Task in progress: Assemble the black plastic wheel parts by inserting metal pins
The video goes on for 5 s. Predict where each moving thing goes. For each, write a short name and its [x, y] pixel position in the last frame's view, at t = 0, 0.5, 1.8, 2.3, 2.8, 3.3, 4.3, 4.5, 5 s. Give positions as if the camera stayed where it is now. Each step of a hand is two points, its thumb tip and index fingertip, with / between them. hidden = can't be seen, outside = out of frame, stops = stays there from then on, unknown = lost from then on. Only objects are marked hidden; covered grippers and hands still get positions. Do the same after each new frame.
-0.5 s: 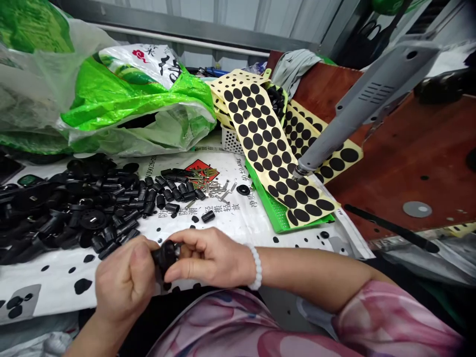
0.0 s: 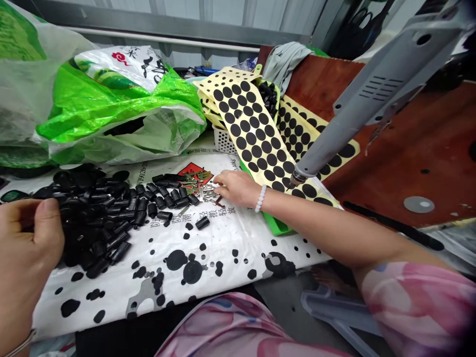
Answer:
black plastic wheel disc: [239, 193] [239, 193] [239, 193] [239, 193] [239, 193] [240, 192] [212, 241] [209, 246] [209, 254]
thin metal pin: hidden hidden hidden [244, 239] [254, 246] [257, 245] [233, 241] [225, 245] [217, 254]
right hand: [216, 189]/[215, 187] [218, 187]/[217, 191] [236, 235]/[225, 235] [253, 239]/[248, 237] [264, 250]/[263, 245] [265, 247]/[263, 244] [246, 248]/[242, 243] [239, 252]/[233, 247] [224, 256]/[216, 255]

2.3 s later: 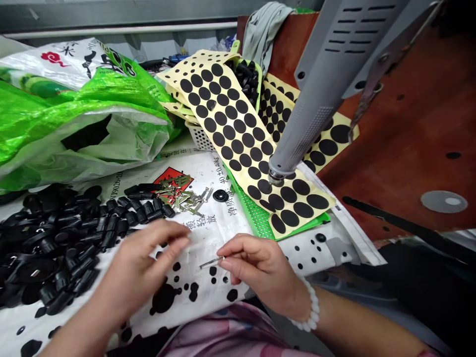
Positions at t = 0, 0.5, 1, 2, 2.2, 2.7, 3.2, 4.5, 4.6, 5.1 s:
black plastic wheel disc: [220, 195] [220, 195] [222, 195] [174, 269] [170, 275] [168, 285] [168, 289] [171, 295] [171, 289] [172, 284]
thin metal pin: [211, 262] [225, 268] [228, 267] [186, 276] [176, 281] [169, 292] [167, 293] [172, 292] [172, 288] [177, 282]
left hand: [187, 243]/[189, 239] [122, 185]/[119, 188] [224, 201]/[224, 191] [161, 272]/[180, 247] [156, 280]/[175, 254] [161, 289]/[170, 261] [164, 297]/[179, 275] [163, 295]/[181, 284] [164, 291]/[181, 282] [164, 286]/[179, 284]
right hand: [222, 262]/[218, 258] [239, 271]/[233, 269] [239, 269]/[235, 266] [204, 281]/[194, 280] [194, 287]/[183, 285] [177, 293]/[165, 295] [172, 291]/[164, 297] [147, 342]/[161, 288] [147, 339]/[162, 284] [173, 290]/[170, 293]

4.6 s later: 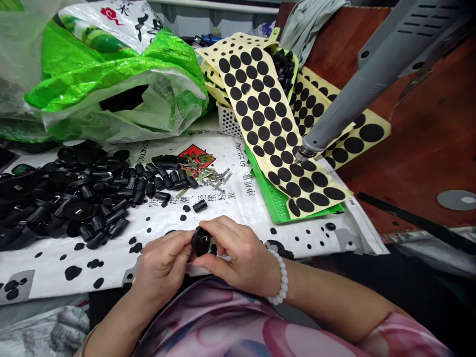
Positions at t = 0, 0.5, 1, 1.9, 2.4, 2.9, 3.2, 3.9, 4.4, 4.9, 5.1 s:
black plastic wheel disc: [201, 241] [202, 238] [220, 217] [218, 221] [202, 246] [198, 246] [195, 243] [194, 254] [192, 258] [185, 255] [188, 252]
thin metal pin: [203, 239] [208, 235] [225, 216] [225, 219] [207, 246] [205, 245] [201, 242] [200, 253] [198, 254] [195, 251] [196, 250]
black plastic cylinder sleeve: hidden hidden hidden [179, 211] [182, 247] [185, 250] [182, 245] [182, 260] [176, 263] [174, 255] [176, 254]
left hand: [192, 243]/[207, 238] [193, 238]/[206, 239] [171, 213]/[174, 201] [175, 219]/[176, 203] [180, 251]/[193, 239] [182, 253]/[193, 246] [182, 250]/[189, 246] [178, 263]/[188, 260] [179, 266]/[187, 258] [172, 255]/[182, 250] [175, 255]/[182, 250]
right hand: [193, 266]/[196, 234] [208, 238]/[205, 240] [225, 220]/[226, 219] [225, 223]/[224, 220] [211, 250]/[205, 248] [207, 250]/[200, 252] [202, 246]/[196, 248] [204, 257]/[193, 262] [197, 258]/[193, 265] [189, 267]/[175, 244] [188, 275]/[174, 239]

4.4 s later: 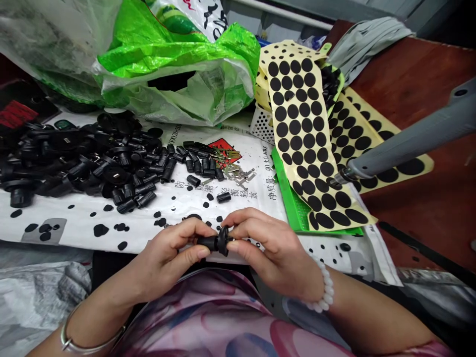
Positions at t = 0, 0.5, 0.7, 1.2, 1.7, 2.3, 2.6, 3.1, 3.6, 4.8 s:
black plastic wheel disc: [223, 241] [220, 237] [221, 235] [220, 231] [219, 247] [221, 237] [225, 233] [222, 234] [218, 226] [213, 233]
thin metal pin: [230, 239] [229, 235] [229, 235] hidden hidden [226, 239] [231, 232] [227, 227] [224, 222] [213, 232]
black plastic cylinder sleeve: [208, 243] [209, 234] [210, 234] [209, 232] [208, 245] [208, 237] [211, 233] [213, 233] [205, 226] hidden
left hand: [208, 246]/[213, 241] [205, 234]/[210, 232] [207, 235]/[209, 233] [211, 232]/[210, 227] [206, 239]/[212, 243] [210, 238]/[212, 232] [215, 237]/[216, 232] [214, 230]/[213, 231] [210, 230]/[208, 222] [197, 234]/[199, 220]
right hand: [233, 242]/[229, 247] [227, 248]/[217, 224] [224, 255]/[214, 219] [226, 248]/[213, 216] [229, 249]/[219, 250] [229, 252]/[210, 224] [222, 257]/[218, 220] [222, 254]/[212, 220] [220, 246]/[219, 212] [204, 260]/[210, 223]

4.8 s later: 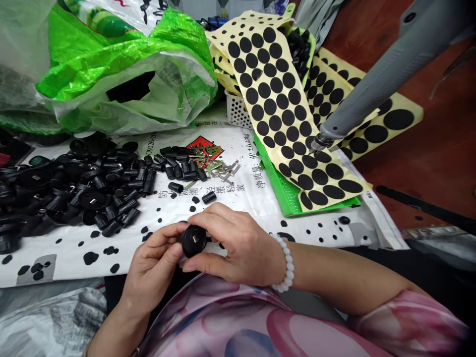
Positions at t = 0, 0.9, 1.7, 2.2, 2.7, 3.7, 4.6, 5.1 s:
black plastic wheel disc: [194, 240] [192, 235] [195, 236] [195, 240] [201, 239] [208, 228] [198, 226] [202, 230]
thin metal pin: [195, 239] hidden [203, 233] [203, 237] [207, 236] hidden [203, 222] [202, 227]
black plastic cylinder sleeve: hidden [182, 236] [183, 239] [182, 243] [189, 243] [193, 235] hidden hidden
left hand: [181, 244]/[183, 228] [187, 241]/[184, 225] [186, 245]/[185, 228] [187, 249]/[185, 231] [193, 247]/[196, 234] [193, 240]/[192, 226] [191, 233]/[193, 226] [193, 247]/[191, 210]
right hand: [177, 274]/[188, 231] [193, 243]/[187, 225] [194, 249]/[189, 223] [198, 247]/[197, 242] [209, 240]/[204, 243] [212, 222]/[212, 226] [202, 244]/[202, 206] [209, 236]/[202, 226]

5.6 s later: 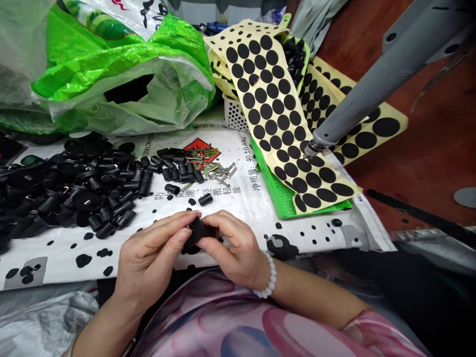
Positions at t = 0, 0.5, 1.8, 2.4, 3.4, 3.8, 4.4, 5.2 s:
black plastic wheel disc: [196, 231] [200, 229] [178, 224] [181, 224] [175, 244] [180, 262] [180, 253] [171, 245]
thin metal pin: hidden hidden hidden hidden [169, 238] [174, 259] hidden hidden
black plastic cylinder sleeve: hidden hidden [187, 226] [192, 227] hidden hidden [196, 250] [187, 246]
left hand: [185, 232]/[195, 216] [192, 241]/[202, 214] [180, 231]/[177, 210] [180, 231]/[179, 212] [166, 262]/[161, 215] [184, 277]/[183, 241] [176, 259]/[185, 224] [168, 239]/[185, 227]
right hand: [200, 239]/[195, 230] [198, 237]/[193, 225] [187, 225]/[189, 241] [187, 234]/[190, 228] [189, 253]/[174, 259] [183, 270]/[175, 262] [194, 257]/[182, 235] [188, 256]/[180, 237]

